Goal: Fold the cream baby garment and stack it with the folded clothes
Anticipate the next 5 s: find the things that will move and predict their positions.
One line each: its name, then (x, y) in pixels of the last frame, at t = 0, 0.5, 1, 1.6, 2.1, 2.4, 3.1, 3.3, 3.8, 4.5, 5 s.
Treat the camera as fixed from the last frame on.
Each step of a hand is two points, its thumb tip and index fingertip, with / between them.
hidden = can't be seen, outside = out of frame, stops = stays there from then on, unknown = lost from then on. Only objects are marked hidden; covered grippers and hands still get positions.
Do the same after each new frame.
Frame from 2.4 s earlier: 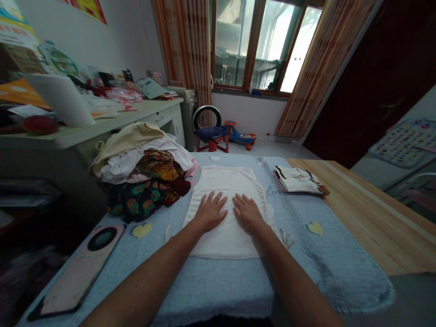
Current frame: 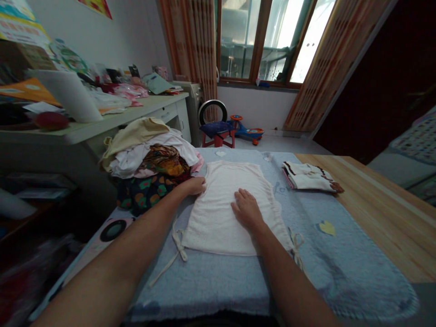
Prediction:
left hand: (202, 189)/(204, 188) (202, 190)/(203, 188) (201, 182)/(201, 186) (200, 183)/(201, 182) (199, 184)/(206, 180) (200, 185)/(206, 180) (201, 183)/(203, 183) (207, 181)/(208, 183) (211, 182)/(214, 179) (209, 183)/(216, 175) (211, 181)/(215, 179)

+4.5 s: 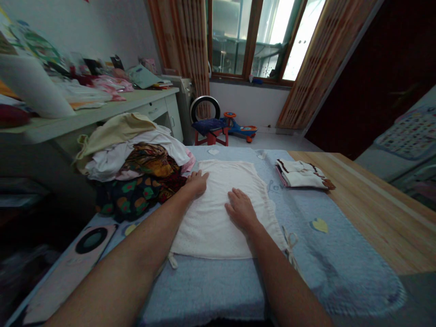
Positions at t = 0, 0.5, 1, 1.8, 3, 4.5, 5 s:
left hand: (202, 183)/(208, 174) (203, 181)/(207, 179) (221, 207)/(219, 195) (216, 203)/(208, 190) (228, 202)/(226, 191) (229, 222)/(228, 205) (230, 224)/(228, 205)
right hand: (227, 205)/(227, 194) (229, 203)/(232, 194) (230, 204)/(232, 193) (242, 199)/(246, 191) (237, 201)/(234, 194) (239, 213)/(234, 202) (242, 217)/(244, 204)

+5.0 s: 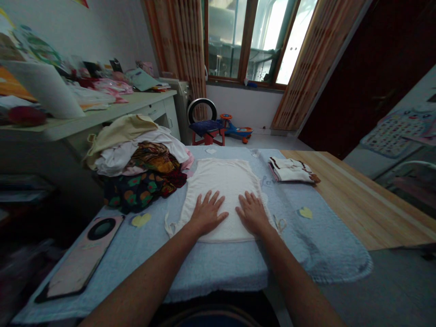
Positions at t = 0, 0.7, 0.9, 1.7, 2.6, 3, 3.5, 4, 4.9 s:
left hand: (227, 214)/(225, 198) (225, 212)/(226, 201) (229, 221)/(232, 212) (228, 237)/(235, 239) (234, 236)/(235, 238) stops
right hand: (238, 208)/(240, 197) (240, 212)/(238, 202) (240, 212)/(238, 202) (249, 218)/(243, 216) (244, 240)/(240, 236) (244, 239)/(241, 238) (242, 240)/(241, 237) (241, 238)/(241, 236) (249, 237)/(243, 237)

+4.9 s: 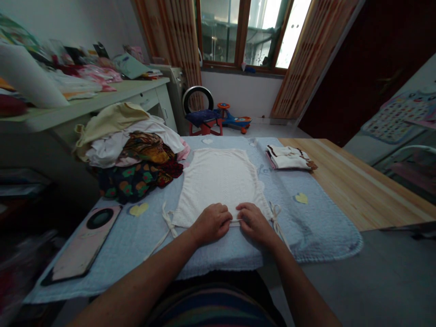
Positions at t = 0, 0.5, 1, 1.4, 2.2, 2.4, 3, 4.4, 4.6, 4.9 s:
right hand: (244, 222)/(239, 222) (254, 224)/(248, 224) (258, 224)/(254, 224) (267, 220)/(262, 222) (270, 211)/(271, 209) (270, 210)/(272, 211) (272, 210)/(272, 211) (239, 204)/(239, 193) (239, 204)/(239, 193) (231, 201)/(228, 193)

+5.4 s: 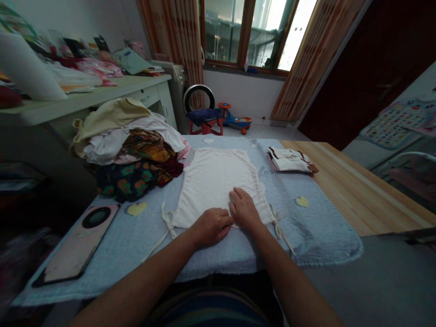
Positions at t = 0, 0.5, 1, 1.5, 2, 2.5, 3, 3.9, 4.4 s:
left hand: (229, 226)/(231, 228) (214, 227)/(221, 228) (208, 228)/(215, 227) (208, 227)/(216, 226) (211, 225)/(214, 225) (213, 227)/(214, 230) (209, 231)/(213, 231) (174, 231)/(185, 228) (197, 214)/(202, 213)
right hand: (231, 203)/(229, 194) (230, 206)/(226, 206) (227, 208)/(226, 206) (226, 207)/(221, 203) (222, 210)/(221, 198) (220, 220)/(218, 205) (218, 226)/(217, 205) stops

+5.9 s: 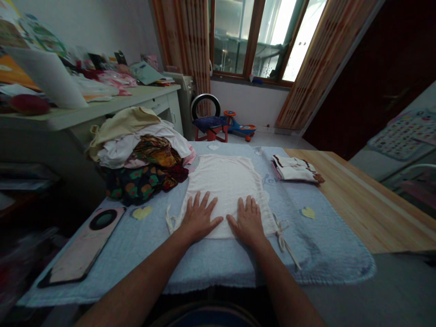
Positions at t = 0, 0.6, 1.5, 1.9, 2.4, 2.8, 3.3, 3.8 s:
right hand: (228, 215)/(241, 198) (237, 213)/(251, 199) (240, 205)/(250, 193) unknown

